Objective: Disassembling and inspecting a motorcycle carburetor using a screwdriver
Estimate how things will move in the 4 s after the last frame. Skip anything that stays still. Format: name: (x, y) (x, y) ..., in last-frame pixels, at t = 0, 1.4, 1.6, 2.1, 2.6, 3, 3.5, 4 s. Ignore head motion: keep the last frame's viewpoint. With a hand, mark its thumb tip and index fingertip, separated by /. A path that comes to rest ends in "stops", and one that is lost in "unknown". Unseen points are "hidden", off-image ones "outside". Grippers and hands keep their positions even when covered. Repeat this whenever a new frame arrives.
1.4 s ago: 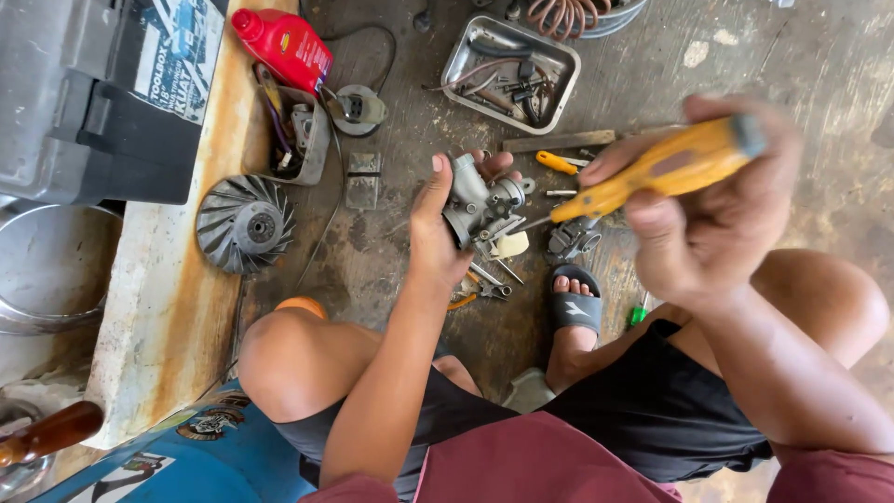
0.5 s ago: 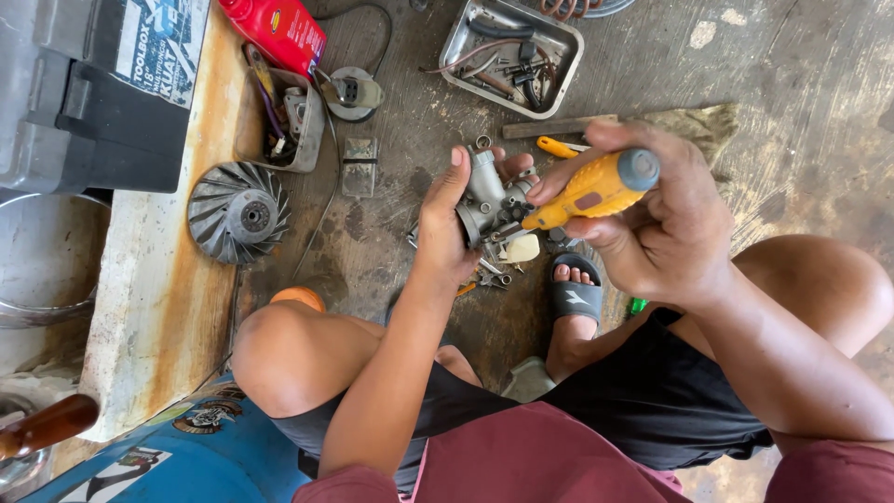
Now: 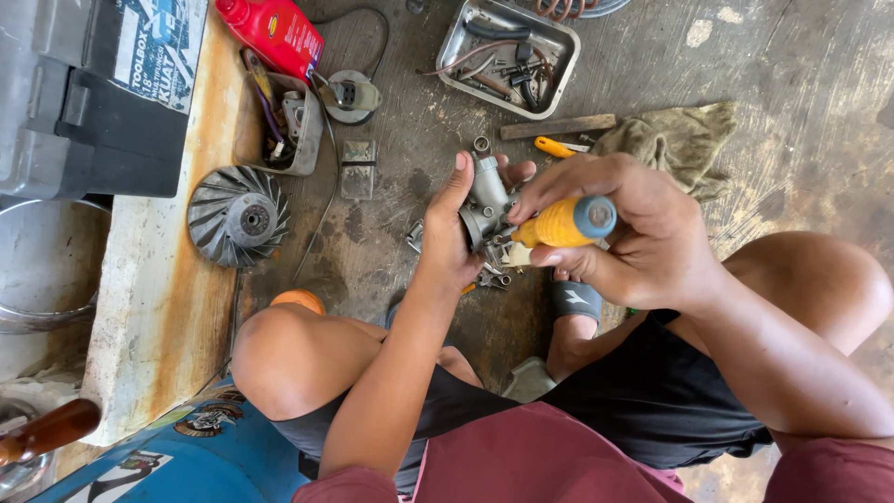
orange screwdriver with gray end cap: (556, 225) (558, 205) (559, 215) (567, 212) (560, 214) (558, 205) (565, 215) (566, 216)
right hand: (538, 262)/(557, 210) (549, 239)/(529, 220) (531, 260)/(530, 212) (526, 259)/(543, 209) (542, 256)/(527, 220) (543, 250)/(529, 204) (528, 263)/(554, 202) (535, 258)/(527, 220)

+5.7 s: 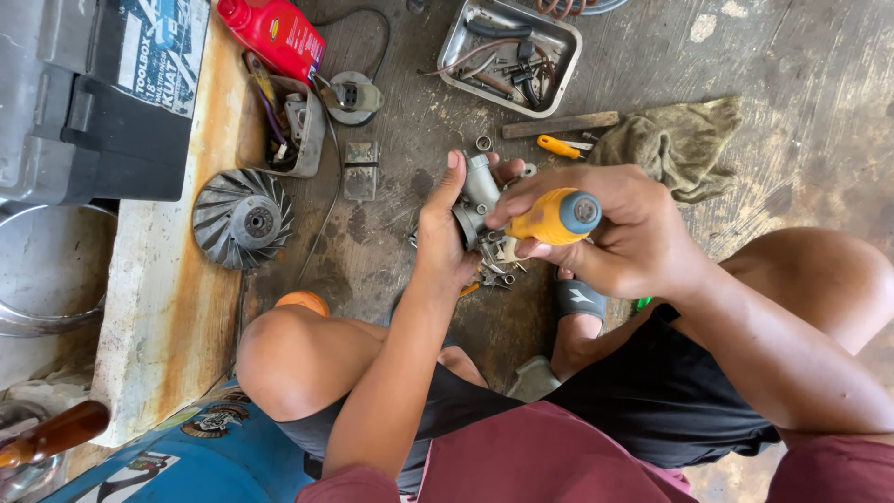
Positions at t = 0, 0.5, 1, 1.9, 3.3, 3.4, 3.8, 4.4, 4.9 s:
orange screwdriver with gray end cap: (550, 218) (562, 208) (560, 229) (548, 211) (499, 220) (496, 223) (509, 227) (533, 235) (533, 235)
small carburetor body with cream floats: (476, 207) (478, 209) (480, 207) (480, 208) (423, 194) (421, 188) (381, 178) (346, 179) (369, 184)
left hand: (449, 158)/(495, 158) (448, 159)/(493, 159) (453, 159)/(499, 159) (453, 160)/(497, 160) (364, 157)/(401, 161) (356, 160)/(396, 161) (307, 168)/(354, 150) (275, 185)/(308, 149) (290, 163)/(355, 148)
right hand: (528, 246)/(514, 215) (515, 258)/(528, 210) (520, 271)/(539, 221) (525, 253)/(519, 224) (512, 226)/(520, 220) (511, 222)/(518, 216) (458, 233)/(464, 209) (424, 252)/(438, 210) (535, 273)/(519, 200)

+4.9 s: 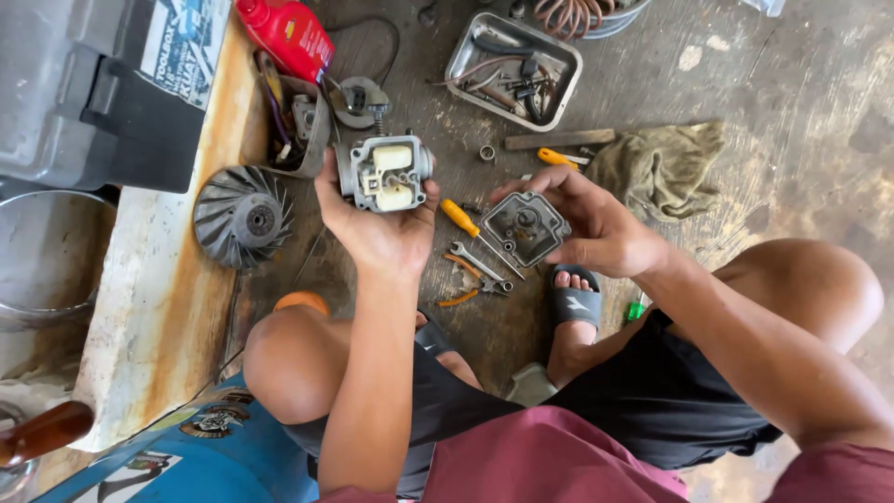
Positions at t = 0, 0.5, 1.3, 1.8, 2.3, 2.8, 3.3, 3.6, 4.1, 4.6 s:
small carburetor body with cream floats: (387, 173) (421, 173) (425, 176) (437, 171) (479, 177) (458, 183) (456, 189) (427, 178) (409, 216) (405, 220)
gray carburetor float bowl: (525, 228) (571, 215) (568, 208) (582, 195) (620, 162) (628, 170) (635, 176) (562, 134) (463, 186) (449, 179)
left hand: (314, 148)/(374, 139) (348, 144)/(405, 142) (356, 145)/(413, 143) (362, 139)/(414, 142) (428, 147)/(458, 148) (416, 151)/(445, 158) (410, 159)/(445, 164) (387, 151)/(417, 154) (393, 194)/(380, 212) (405, 206)/(388, 217)
right hand: (548, 261)/(533, 192) (571, 257)/(569, 187) (564, 247)/(552, 157) (567, 243)/(559, 160) (595, 208)/(607, 104) (590, 208)/(610, 113) (589, 188)/(603, 125) (535, 150)/(551, 101) (465, 206)/(462, 164) (459, 198)/(447, 160)

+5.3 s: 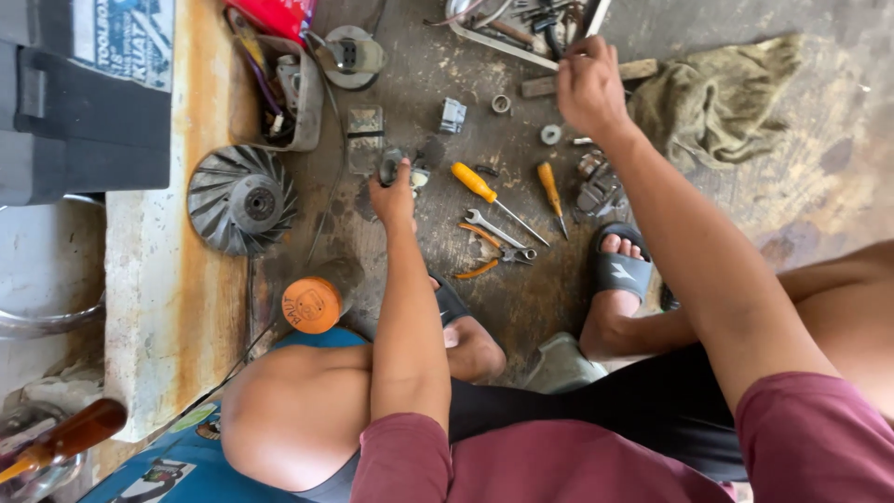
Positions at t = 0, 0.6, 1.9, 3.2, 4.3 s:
small carburetor body with cream floats: (397, 169) (387, 168) (377, 178) stops
large silver carburetor: (598, 186) (599, 187) (533, 198) (688, 172) (583, 83)
green-handled screwdriver: (678, 273) (678, 273) (678, 273) (662, 270) (835, 199)
left hand: (404, 164)/(389, 169) (403, 153)/(372, 173) (554, 184)/(509, 154) (667, 145)/(665, 142) (439, 32)/(527, 10)
right hand: (566, 64)/(562, 69) (598, 162)/(618, 150) (518, 156)/(535, 161) (645, 248)/(658, 254) (690, 183)/(701, 92)

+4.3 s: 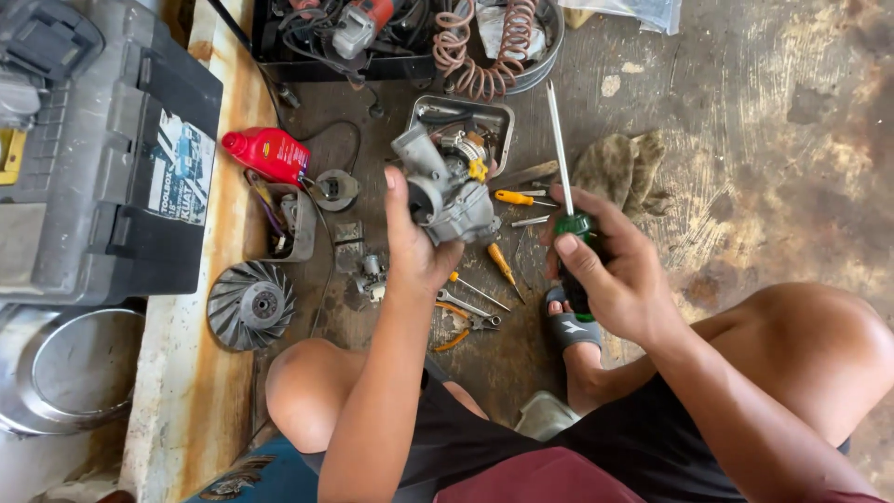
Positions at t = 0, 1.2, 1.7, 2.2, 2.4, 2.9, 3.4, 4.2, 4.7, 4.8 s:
large silver carburetor: (447, 193) (397, 189) (398, 184) (398, 185) (398, 185) (406, 184) (460, 191) (475, 187) (425, 181) (423, 180)
green-handled screwdriver: (573, 231) (515, 259) (497, 281) (501, 280) (500, 281) (502, 271) (521, 210) (531, 205) (497, 276) (492, 278)
left hand: (389, 176)/(445, 158) (347, 163)/(356, 182) (339, 165)/(377, 171) (330, 173)/(391, 172) (330, 177)/(388, 174) (337, 176)/(376, 174) (444, 177)/(415, 167) (472, 174)/(428, 180) (384, 180)/(396, 186) (380, 176)/(395, 183)
right hand: (560, 244)/(556, 191) (520, 263)/(497, 258) (506, 288)/(486, 278) (509, 288)/(483, 276) (509, 289)/(485, 276) (506, 279)/(484, 266) (482, 237)/(511, 198) (519, 200)/(521, 197) (492, 281)/(479, 279) (487, 284)/(474, 288)

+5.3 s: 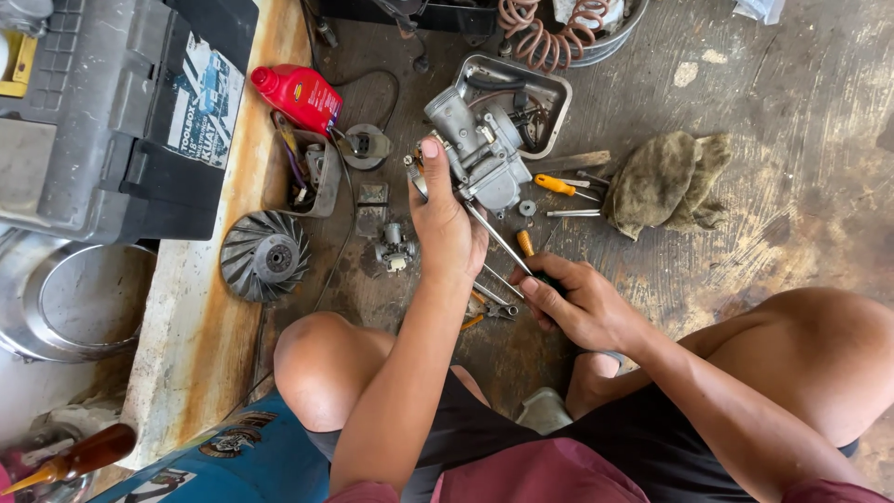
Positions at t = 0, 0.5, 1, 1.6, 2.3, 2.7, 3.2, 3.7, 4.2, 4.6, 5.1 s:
large silver carburetor: (478, 151) (477, 154) (473, 151) (488, 145) (483, 175) (482, 170) (469, 178) (483, 185) (472, 176) (463, 172) (460, 172)
green-handled screwdriver: (538, 278) (539, 280) (544, 285) (560, 286) (563, 287) (566, 293) (552, 285) (542, 281) (560, 269) (564, 258) (564, 253)
left hand: (429, 145)/(440, 150) (425, 155)/(454, 164) (422, 144)/(440, 145) (443, 155)/(438, 132) (450, 146)/(434, 122) (454, 152)/(434, 115) (433, 142)/(420, 140) (447, 150)/(433, 142) (426, 143)/(409, 144) (416, 143)/(401, 143) (409, 142)/(400, 142)
right hand: (531, 282)/(513, 283) (534, 283)/(517, 288) (538, 280)/(521, 291) (565, 271)/(539, 290) (559, 287)/(543, 302) (560, 277)/(534, 295) (555, 283)/(529, 287) (540, 285)/(550, 307) (559, 282)/(542, 243) (555, 278)/(555, 247) (560, 272)/(569, 237)

